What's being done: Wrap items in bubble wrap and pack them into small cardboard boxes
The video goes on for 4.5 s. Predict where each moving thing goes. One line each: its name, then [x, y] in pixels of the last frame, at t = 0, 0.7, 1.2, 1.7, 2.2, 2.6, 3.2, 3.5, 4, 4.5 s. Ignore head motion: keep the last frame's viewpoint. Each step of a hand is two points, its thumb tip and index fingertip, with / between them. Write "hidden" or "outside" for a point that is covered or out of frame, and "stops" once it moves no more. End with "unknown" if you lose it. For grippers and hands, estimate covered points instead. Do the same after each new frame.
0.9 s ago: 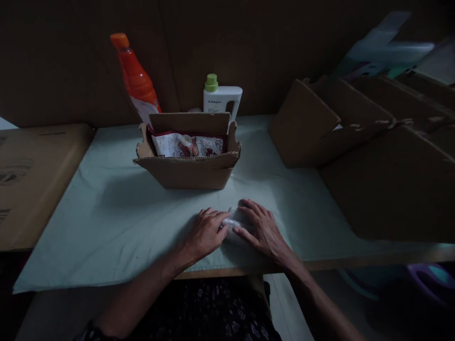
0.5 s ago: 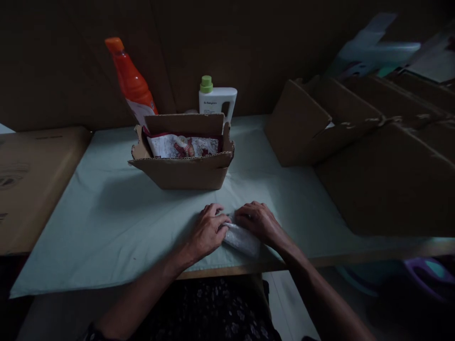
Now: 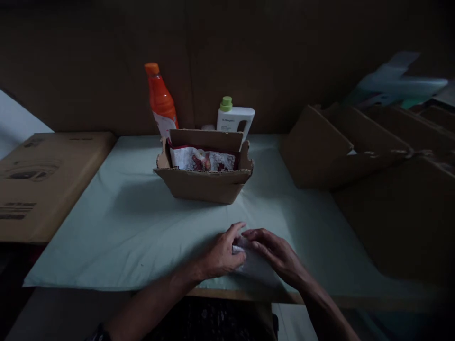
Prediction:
small cardboard box with snack packets: [205, 170] [205, 170] [205, 170] [205, 170] [209, 170] [258, 182] [355, 240] [392, 252] [386, 227] [386, 227]
rolled bubble wrap: [249, 260] [213, 142] [205, 170] [200, 171] [202, 171] [202, 171] [202, 171] [202, 171] hidden hidden
left hand: [241, 255]/[246, 223] [210, 228]/[216, 221] [218, 236]/[221, 232] [210, 227]/[217, 226] [177, 189]/[170, 174] [211, 204]/[206, 182] [279, 226]/[278, 206] [314, 238]/[304, 207] [308, 285]/[318, 262] [239, 298]/[253, 278]
right hand: [254, 240]/[248, 239] [223, 136]/[223, 135] [211, 161]/[208, 162] [215, 163]/[199, 163] [236, 192]/[238, 177] [270, 211]/[274, 209] [362, 293]/[373, 284] [360, 309]/[401, 305] [340, 296]/[339, 279] [324, 284]/[313, 267]

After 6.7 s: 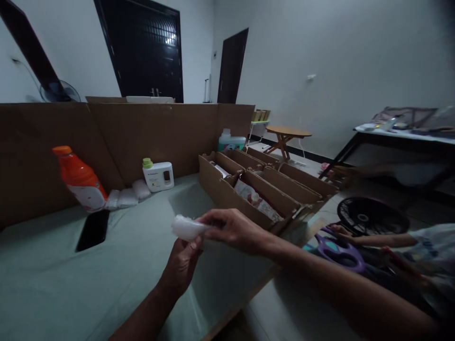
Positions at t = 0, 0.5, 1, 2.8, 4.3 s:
rolled bubble wrap: [189, 228] [179, 231] [157, 212] [123, 191] hidden
left hand: [198, 235]/[200, 226] [177, 229]/[174, 223] [152, 209]/[152, 208] [174, 215]/[178, 211] [175, 220]/[175, 218]
right hand: [209, 222]/[204, 218] [211, 162]/[212, 163] [212, 170]/[206, 171] [210, 139]/[217, 143] [265, 186]/[257, 184]

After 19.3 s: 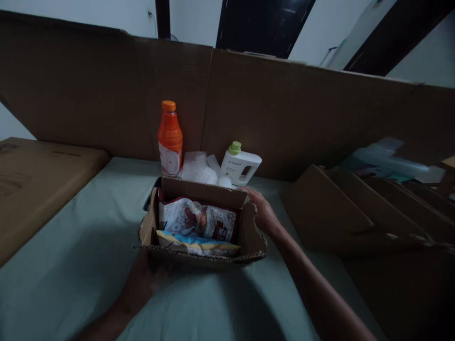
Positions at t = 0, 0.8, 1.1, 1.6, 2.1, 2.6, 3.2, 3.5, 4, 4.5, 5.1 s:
small cardboard box with snack packets: [199, 229] [192, 226] [195, 228] [211, 214] [208, 212] stops
bubble wrap strip: [248, 291] [248, 291] [248, 291] [248, 291] [245, 287] outside outside outside outside [208, 328] [211, 330]
left hand: [170, 257]/[164, 247] [166, 260]/[158, 240] [161, 257]/[155, 244] [167, 266]/[160, 225] [165, 269]/[168, 244] outside/[219, 308] outside outside outside outside outside
right hand: [238, 204]/[234, 193] outside outside/[276, 304] [236, 250]/[245, 227] [274, 287]/[274, 273] unknown

